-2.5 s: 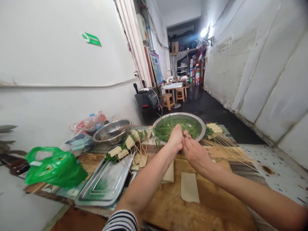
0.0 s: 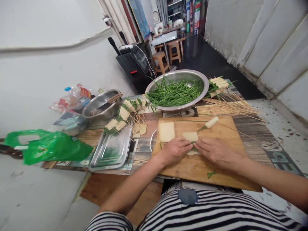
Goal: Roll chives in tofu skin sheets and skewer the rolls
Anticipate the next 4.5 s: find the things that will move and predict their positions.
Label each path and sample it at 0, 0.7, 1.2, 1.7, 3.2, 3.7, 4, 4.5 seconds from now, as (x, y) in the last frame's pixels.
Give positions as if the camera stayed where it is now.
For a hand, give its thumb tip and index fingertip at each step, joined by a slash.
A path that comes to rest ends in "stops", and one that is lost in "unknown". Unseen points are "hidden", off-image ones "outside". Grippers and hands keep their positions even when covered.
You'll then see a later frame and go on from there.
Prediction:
left hand: (191, 151)/(196, 150) (191, 150)/(192, 149) (194, 148)/(194, 147) (191, 147)/(196, 145) (194, 143)/(192, 148) (191, 145)/(190, 144) (191, 142)/(189, 145) (189, 140)/(188, 142)

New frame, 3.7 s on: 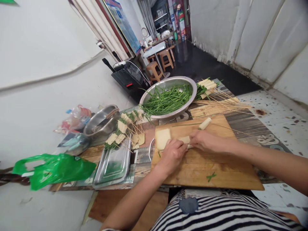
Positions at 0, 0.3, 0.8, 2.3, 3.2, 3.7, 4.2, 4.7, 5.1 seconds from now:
pale tofu skin sheet: (185, 141) (187, 141) (185, 140) (185, 136) (186, 135) stops
tofu skin and chive roll: (205, 124) (205, 124) (205, 124) (205, 124) (198, 150) (198, 149) (197, 149) stops
thin bamboo skewer: (227, 128) (227, 128) (227, 128) (222, 126) (211, 155) (208, 154) (208, 153) stops
left hand: (187, 149)/(187, 148) (187, 146)/(186, 149) (185, 144)/(185, 146) (185, 138)/(184, 138) (186, 137)/(186, 139) stops

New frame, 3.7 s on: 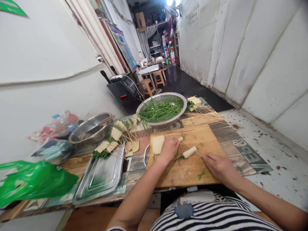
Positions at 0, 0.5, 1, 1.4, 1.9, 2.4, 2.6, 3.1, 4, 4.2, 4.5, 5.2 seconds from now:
small bunch of green chives: (180, 139) (180, 138) (181, 138) (181, 138) (181, 138) (180, 138) (183, 135) (199, 130) (192, 135) stops
pale tofu skin sheet: (180, 140) (179, 140) (180, 140) (180, 139) (180, 139) (179, 139) (182, 136) (198, 131) (196, 132) stops
tofu skin and chive roll: (190, 152) (189, 151) (188, 151) (187, 150) (183, 146) (181, 143) (184, 140) (201, 135) stops
thin bamboo skewer: (198, 155) (198, 153) (198, 153) (196, 152) (192, 147) (190, 144) (193, 140) (211, 136) hidden hidden hidden hidden
left hand: (178, 142)/(179, 145) (179, 142)/(179, 144) (179, 141)/(179, 144) (179, 141)/(179, 144) (180, 141)/(180, 146) (180, 146)/(180, 142) (185, 142)/(184, 136) (203, 142)/(197, 133) (159, 158)/(162, 152) (159, 158)/(163, 152) (159, 158)/(163, 154) (163, 106)/(161, 97)
right hand: (206, 160)/(203, 160) (205, 159)/(202, 161) (206, 160)/(203, 162) (203, 158)/(202, 161) (199, 151)/(197, 155) (194, 147)/(191, 150) (199, 144)/(196, 146) (211, 138)/(211, 139) (165, 115)/(163, 113) (166, 113)/(167, 113) (168, 116)/(168, 116) (167, 105)/(168, 103)

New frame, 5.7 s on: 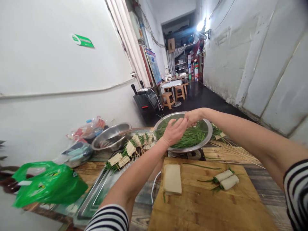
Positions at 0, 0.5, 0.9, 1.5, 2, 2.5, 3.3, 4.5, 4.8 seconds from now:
small bunch of green chives: (185, 122) (183, 123) (181, 124) (169, 120) (182, 120) (182, 125) (185, 124) (184, 125) (183, 131)
left hand: (183, 129)/(188, 124) (185, 130)/(190, 126) (178, 125)/(180, 126) (173, 121)/(172, 122) (182, 124)/(182, 127) (182, 128)/(182, 132) (182, 127)/(181, 132) (184, 119)/(185, 121) (185, 120)/(186, 123)
right hand: (186, 131)/(189, 127) (181, 127)/(183, 127) (184, 121)/(185, 128) (194, 123)/(200, 124) unknown

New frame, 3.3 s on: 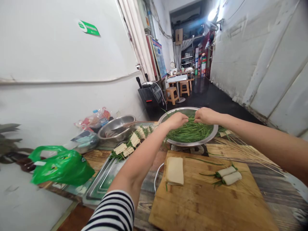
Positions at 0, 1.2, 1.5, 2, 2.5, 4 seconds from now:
small bunch of green chives: (191, 119) (189, 119) (188, 125) (195, 126) (196, 122) (192, 159)
left hand: (188, 121)/(186, 126) (190, 113)/(191, 116) (191, 115)/(192, 117) (202, 119)/(204, 120) (192, 127)/(194, 130) (204, 148)/(202, 150)
right hand: (194, 121)/(198, 123) (187, 121)/(188, 130) (189, 124)/(189, 127) (193, 121)/(194, 123) (197, 113)/(201, 115) (198, 147)/(196, 146)

